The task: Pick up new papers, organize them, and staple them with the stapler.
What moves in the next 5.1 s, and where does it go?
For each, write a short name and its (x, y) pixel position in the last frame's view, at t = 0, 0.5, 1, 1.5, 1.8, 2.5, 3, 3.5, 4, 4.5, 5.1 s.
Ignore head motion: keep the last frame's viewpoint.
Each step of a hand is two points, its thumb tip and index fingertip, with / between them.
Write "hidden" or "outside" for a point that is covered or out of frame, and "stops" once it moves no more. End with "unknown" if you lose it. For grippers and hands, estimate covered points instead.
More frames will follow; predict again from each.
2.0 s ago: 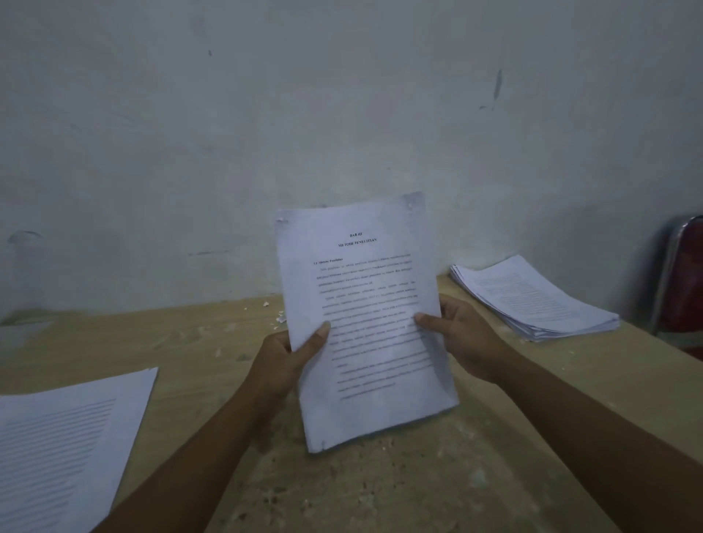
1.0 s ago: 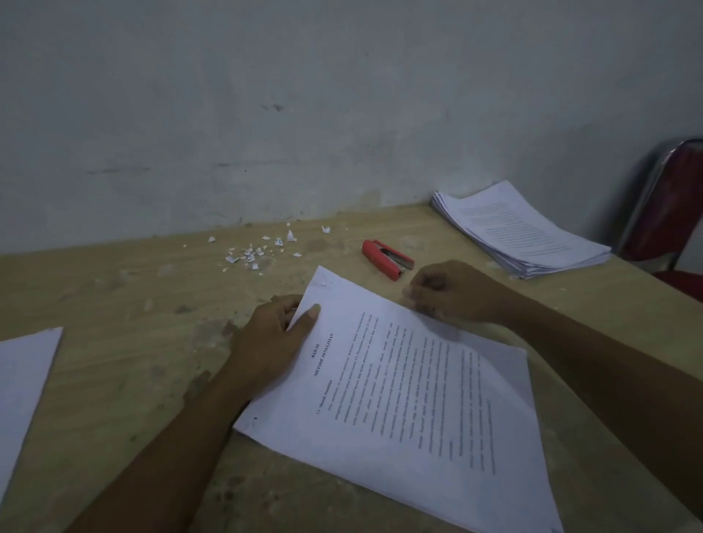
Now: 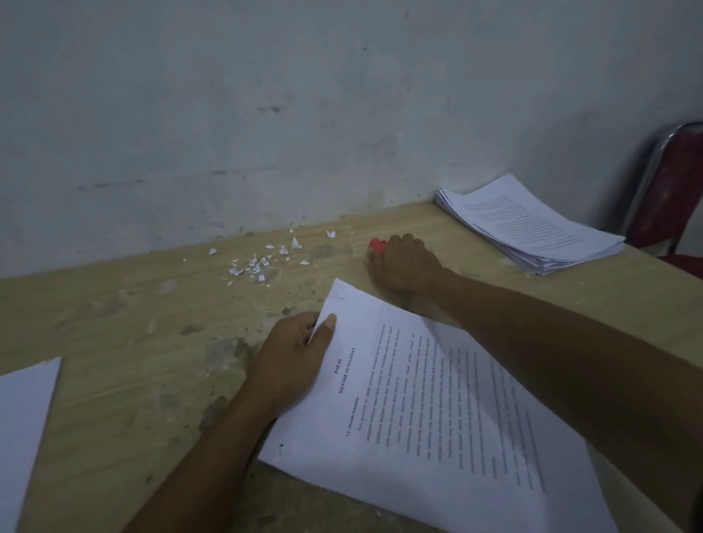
printed papers with title heading: (432, 404) (430, 404) (430, 410) (433, 408) (433, 397) (432, 399) (431, 405) (433, 406) (434, 406) (432, 403) (444, 413)
red stapler: (383, 251) (353, 264) (331, 273) (338, 264) (380, 243) (411, 264) (411, 264) (411, 264) (411, 264) (411, 264) (403, 261)
left hand: (332, 312)/(340, 336) (335, 310)/(333, 337) (332, 317)/(345, 333) (332, 318)/(338, 339) (331, 315)/(332, 314) (332, 316)/(338, 326) (341, 311)/(359, 330) (345, 326)/(359, 321) (349, 325)/(354, 319) (338, 304)/(348, 319) (334, 301)/(338, 321)
right hand: (373, 243)/(389, 251) (355, 223)/(339, 262) (331, 217)/(317, 272) (346, 218)/(326, 265) (371, 236)/(386, 260) (369, 279)/(366, 274) (372, 317)/(370, 319) (374, 337)/(376, 327) (373, 330)/(373, 323) (386, 275)/(387, 292) (405, 259)/(404, 258)

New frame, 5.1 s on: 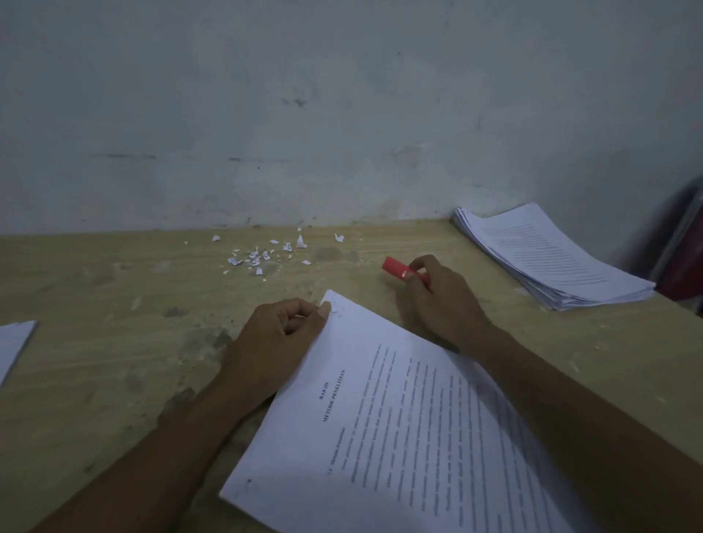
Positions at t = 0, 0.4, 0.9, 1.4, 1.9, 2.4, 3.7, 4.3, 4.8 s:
printed papers with title heading: (428, 445) (425, 439) (422, 441) (419, 438) (416, 428) (434, 419) (440, 411) (425, 405) (422, 407)
red stapler: (408, 273) (390, 315) (364, 353) (356, 352) (350, 349) (347, 345) (375, 350) (396, 273) (401, 268)
left hand: (326, 302)/(328, 325) (317, 299)/(320, 330) (320, 302)/(316, 339) (319, 300)/(319, 337) (316, 302)/(298, 339) (316, 293)/(310, 332) (317, 294)/(324, 318) (315, 293)/(332, 305) (319, 297)/(334, 310)
right hand: (410, 271)/(409, 269) (376, 299)/(382, 320) (355, 354)/(357, 363) (351, 353)/(366, 370) (341, 341)/(352, 368) (338, 332)/(349, 367) (356, 312)/(352, 359) (393, 277)/(401, 276) (383, 251)/(386, 248)

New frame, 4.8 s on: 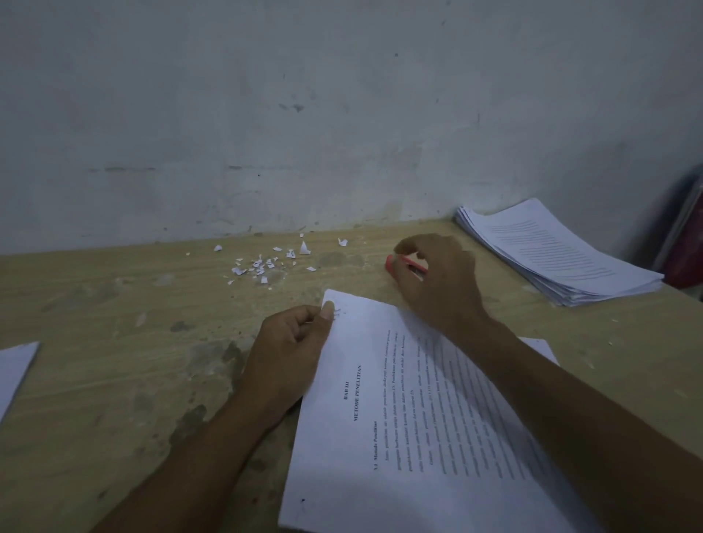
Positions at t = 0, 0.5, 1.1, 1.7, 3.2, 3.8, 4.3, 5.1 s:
printed papers with title heading: (442, 415) (446, 418) (446, 420) (440, 418) (448, 450) (452, 456) (453, 457) (455, 442)
red stapler: (410, 267) (410, 267) (410, 267) hidden (392, 257) (359, 281) (348, 272) (395, 273)
left hand: (330, 306)/(345, 319) (336, 308)/(349, 331) (332, 309)/(345, 327) (333, 308)/(341, 326) (341, 322)/(346, 327) (346, 323)/(356, 338) (350, 328)/(356, 338) (352, 331)/(355, 324)
right hand: (392, 256)/(395, 253) (348, 320)/(340, 316) (359, 328)/(361, 329) (311, 244)/(314, 258) (391, 226)/(373, 260) (362, 223)/(343, 288) (358, 226)/(342, 287) (386, 276)/(401, 275)

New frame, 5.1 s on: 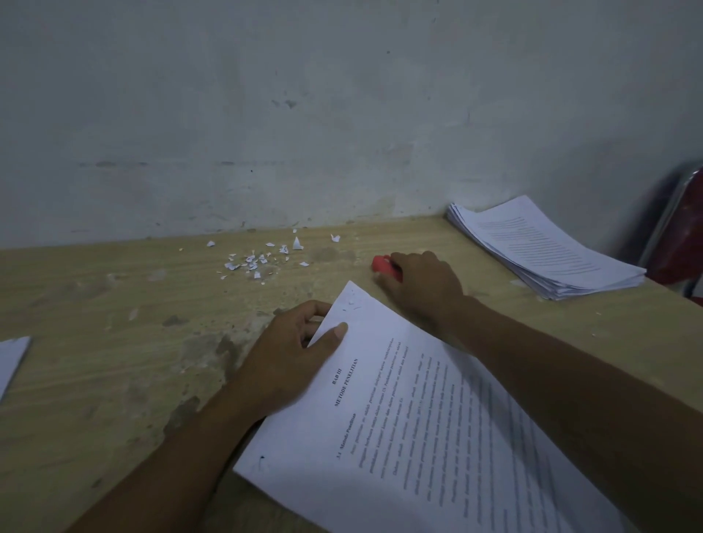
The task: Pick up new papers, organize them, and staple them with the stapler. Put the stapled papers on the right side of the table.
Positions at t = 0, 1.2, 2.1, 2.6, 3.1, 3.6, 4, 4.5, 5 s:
printed papers with title heading: (444, 431) (510, 252) (545, 244) stops
red stapler: (387, 268) (401, 277) stops
printed papers with plain text: (10, 358) (10, 358) (10, 358) (10, 358) (10, 358) (10, 358) outside hidden outside
left hand: (343, 324)/(347, 317) (438, 268)/(445, 277) (547, 258)/(524, 256) (540, 256)/(531, 263) (477, 288)/(464, 284) (98, 354)/(115, 343) outside outside outside
right hand: (377, 271)/(392, 269) (610, 272)/(594, 273) (599, 247)/(595, 247) (599, 240)/(609, 240) (505, 269)/(508, 270) (203, 352)/(216, 356) outside outside outside

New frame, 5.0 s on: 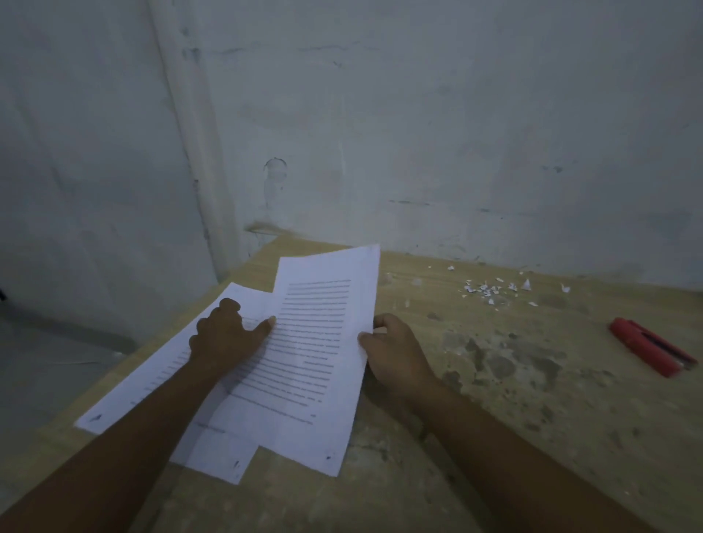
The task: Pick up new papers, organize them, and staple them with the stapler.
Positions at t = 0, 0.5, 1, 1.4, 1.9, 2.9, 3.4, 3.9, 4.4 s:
red stapler: (651, 346) (651, 346) (651, 346) (651, 346) (651, 346) (651, 346) (633, 335) (611, 321) (560, 326)
printed papers with plain text: (304, 354) (430, 296) (636, 276) (652, 311) (637, 317) (668, 500) (662, 489) (657, 489) (656, 495)
left hand: (274, 315)/(236, 307) (364, 283)/(370, 274) (532, 265)/(538, 260) (563, 320)/(564, 311) (560, 344)/(564, 331) (551, 355)/(548, 376) (552, 364)/(559, 366) (554, 360)/(558, 374) (554, 364)/(560, 377)
right hand: (363, 332)/(359, 329) (498, 283)/(492, 272) outside outside/(702, 331) (700, 360)/(693, 342) (678, 361)/(683, 371) (612, 326)/(651, 329) (619, 285)/(598, 317) (565, 278)/(540, 331)

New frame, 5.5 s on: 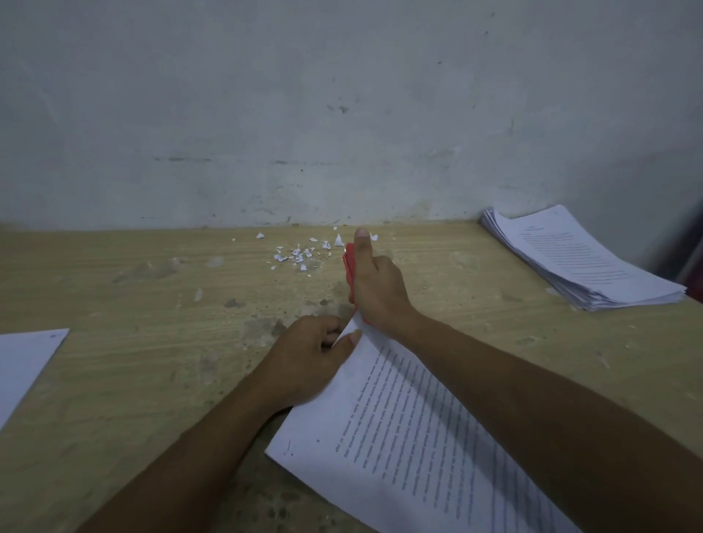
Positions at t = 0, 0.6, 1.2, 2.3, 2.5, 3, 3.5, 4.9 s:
red stapler: (353, 275) (424, 258) (433, 287) (455, 292) (455, 292) (455, 292) (442, 286) (411, 352)
printed papers with plain text: (439, 446) (441, 435) (436, 430) (441, 446) (441, 446) (443, 446) (436, 435) (452, 455)
left hand: (356, 330)/(363, 343) (356, 328)/(365, 330) (355, 323)/(364, 316) (371, 338)/(376, 335) (371, 339)/(376, 334) (368, 327)/(379, 323) (355, 307)/(361, 326) (353, 309)/(338, 343)
right hand: (360, 228)/(345, 287) (422, 249)/(426, 258) (414, 277)/(412, 281) (396, 352)/(397, 336) (397, 352)/(396, 336) (400, 321)/(391, 322) (425, 287)/(428, 299) (406, 314)/(390, 344)

